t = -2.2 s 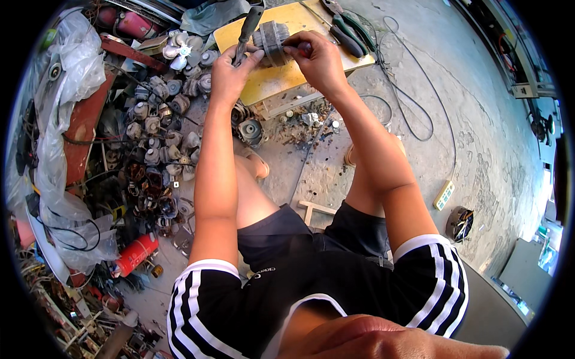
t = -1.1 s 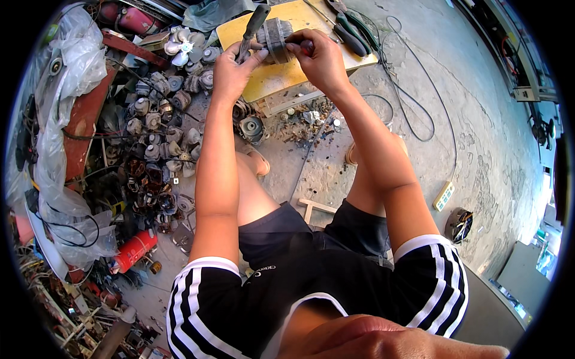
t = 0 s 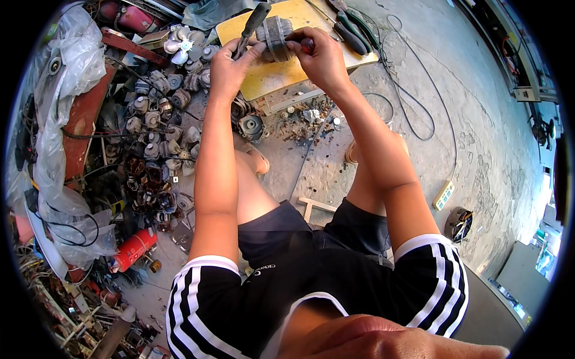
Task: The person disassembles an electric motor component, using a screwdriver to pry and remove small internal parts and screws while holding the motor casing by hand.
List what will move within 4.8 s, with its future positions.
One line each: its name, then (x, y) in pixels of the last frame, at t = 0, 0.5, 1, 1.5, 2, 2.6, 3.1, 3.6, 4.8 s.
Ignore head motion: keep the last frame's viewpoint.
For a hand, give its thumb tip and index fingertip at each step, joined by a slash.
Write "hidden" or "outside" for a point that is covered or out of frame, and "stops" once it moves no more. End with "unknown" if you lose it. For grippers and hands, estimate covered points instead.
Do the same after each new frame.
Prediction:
socket wrench with dark green handle: (249, 29) (253, 29) (254, 31) (247, 26) (242, 25) (249, 24) (255, 23) (256, 23) (264, 24)
red-handled screwdriver: (307, 44) (308, 44) (309, 44) (310, 44) (324, 45) (333, 44) (336, 47) (328, 51) (326, 50)
long thin metal bolt: hidden hidden hidden hidden (299, 40) (303, 38) (285, 33) (282, 37) (289, 41)
left hand: (265, 47)/(259, 45) (264, 52)/(259, 49) (266, 50)/(261, 47) (255, 44)/(253, 43) (254, 37)/(256, 34) (260, 36)/(264, 31) (266, 39)/(268, 35) (265, 35)/(270, 37) (275, 44)/(275, 39)
right hand: (290, 45)/(294, 36) (291, 44)/(294, 37) (292, 44)/(295, 37) (293, 42)/(297, 36) (303, 42)/(306, 38) (313, 32)/(311, 37) (305, 39)/(300, 32) (298, 46)/(298, 40) (298, 45)/(303, 41)

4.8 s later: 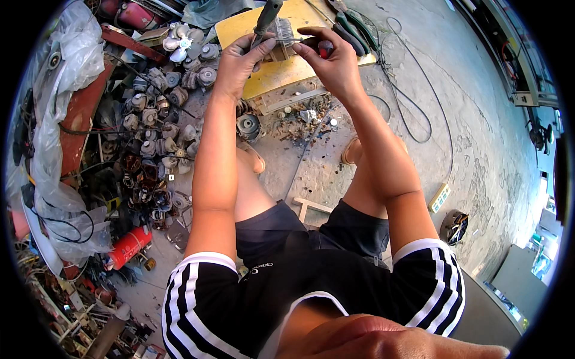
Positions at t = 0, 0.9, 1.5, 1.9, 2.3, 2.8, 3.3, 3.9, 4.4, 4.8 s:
gray electric motor: (278, 39) (278, 39) (278, 39) (278, 39) (278, 39) (279, 41) (283, 38) (289, 31) stops
socket wrench with dark green handle: (263, 23) (267, 24) (263, 22) (224, 23) (220, 36) (233, 31) (234, 28) (242, 23) (223, 33) (225, 20)
red-handled screwdriver: (324, 50) (319, 54) (352, 38) (367, 54) (323, 51) (308, 53) (319, 43) (331, 37) (334, 41) (353, 53)
long thin metal bolt: (287, 40) (286, 45) (319, 28) (327, 35) stops
left hand: (273, 43)/(273, 38) (273, 44)/(273, 39) (264, 38)/(267, 37) (231, 30)/(239, 32) (252, 38)/(247, 39) (268, 43)/(258, 45) (269, 38)/(254, 45) (268, 29)/(257, 42) (244, 29)/(242, 21) (239, 23)/(245, 21)
right hand: (297, 44)/(302, 41) (295, 52)/(302, 46) (325, 36)/(331, 38) (346, 28)/(349, 32) (304, 54)/(309, 38) (286, 59)/(295, 54) (295, 37)/(310, 47) (306, 35)/(312, 27) (309, 38)/(317, 30) (369, 20)/(351, 34)

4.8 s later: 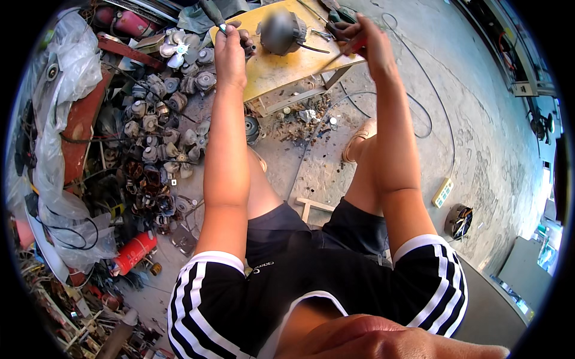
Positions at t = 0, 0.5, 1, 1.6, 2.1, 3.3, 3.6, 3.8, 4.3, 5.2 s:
socket wrench with dark green handle: (219, 23) (220, 25) (222, 33) (224, 33) (214, 16) (236, 9) (237, 9) (235, 9) stops
red-handled screwdriver: (349, 50) (359, 36) (346, 47) (341, 51) (344, 50) (335, 31) stops
left hand: (234, 26)/(239, 24) (241, 23)/(241, 28) (229, 24)/(237, 26) (218, 30)/(231, 21) (223, 20)/(231, 29) (280, 29)/(252, 33) (280, 29)/(257, 29) (279, 28)/(258, 29) (279, 28)/(258, 25) (283, 28)/(255, 32)
right hand: (362, 16)/(346, 32) (392, 31)/(381, 39) (373, 46)/(360, 51) (366, 54)/(350, 58) (375, 52)/(363, 58) (375, 31)/(359, 45) (370, 34)/(357, 35) (372, 32)/(360, 31) (373, 38)/(368, 33) (379, 32)/(367, 31)

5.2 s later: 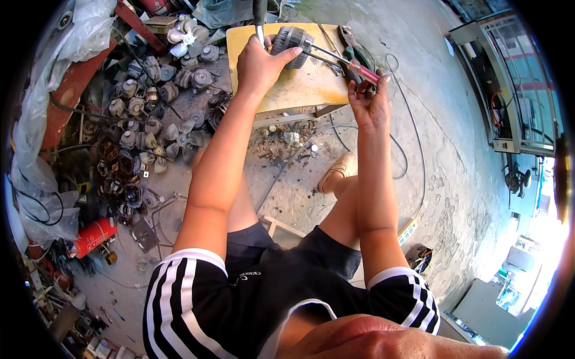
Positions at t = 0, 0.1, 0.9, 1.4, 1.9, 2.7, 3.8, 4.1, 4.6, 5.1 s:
socket wrench with dark green handle: (259, 22) (262, 21) (216, 40) (235, 13) (263, 12) (273, 14) stops
left hand: (301, 52)/(272, 47) (301, 52)/(272, 47) (239, 37)/(243, 32) (258, 29)/(256, 21) (273, 31)/(265, 18) (278, 30)/(274, 17) stops
right hand: (386, 78)/(375, 73) (387, 78)/(378, 72) (386, 75)/(385, 70) (384, 76)/(384, 70) (386, 77)/(381, 74) (383, 81)/(381, 77) (388, 81)/(388, 74) stops

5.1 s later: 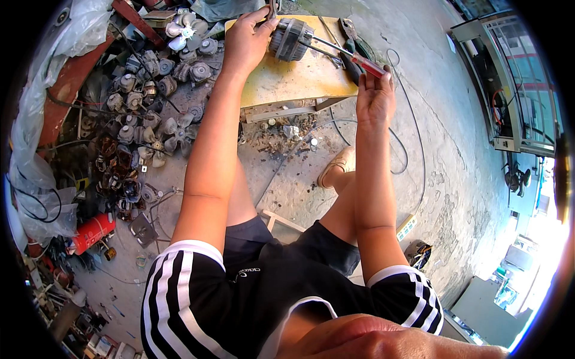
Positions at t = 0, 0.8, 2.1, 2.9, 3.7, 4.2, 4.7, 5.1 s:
left hand: (274, 20)/(272, 8) (276, 20)/(274, 7) (276, 17)/(278, 23) stops

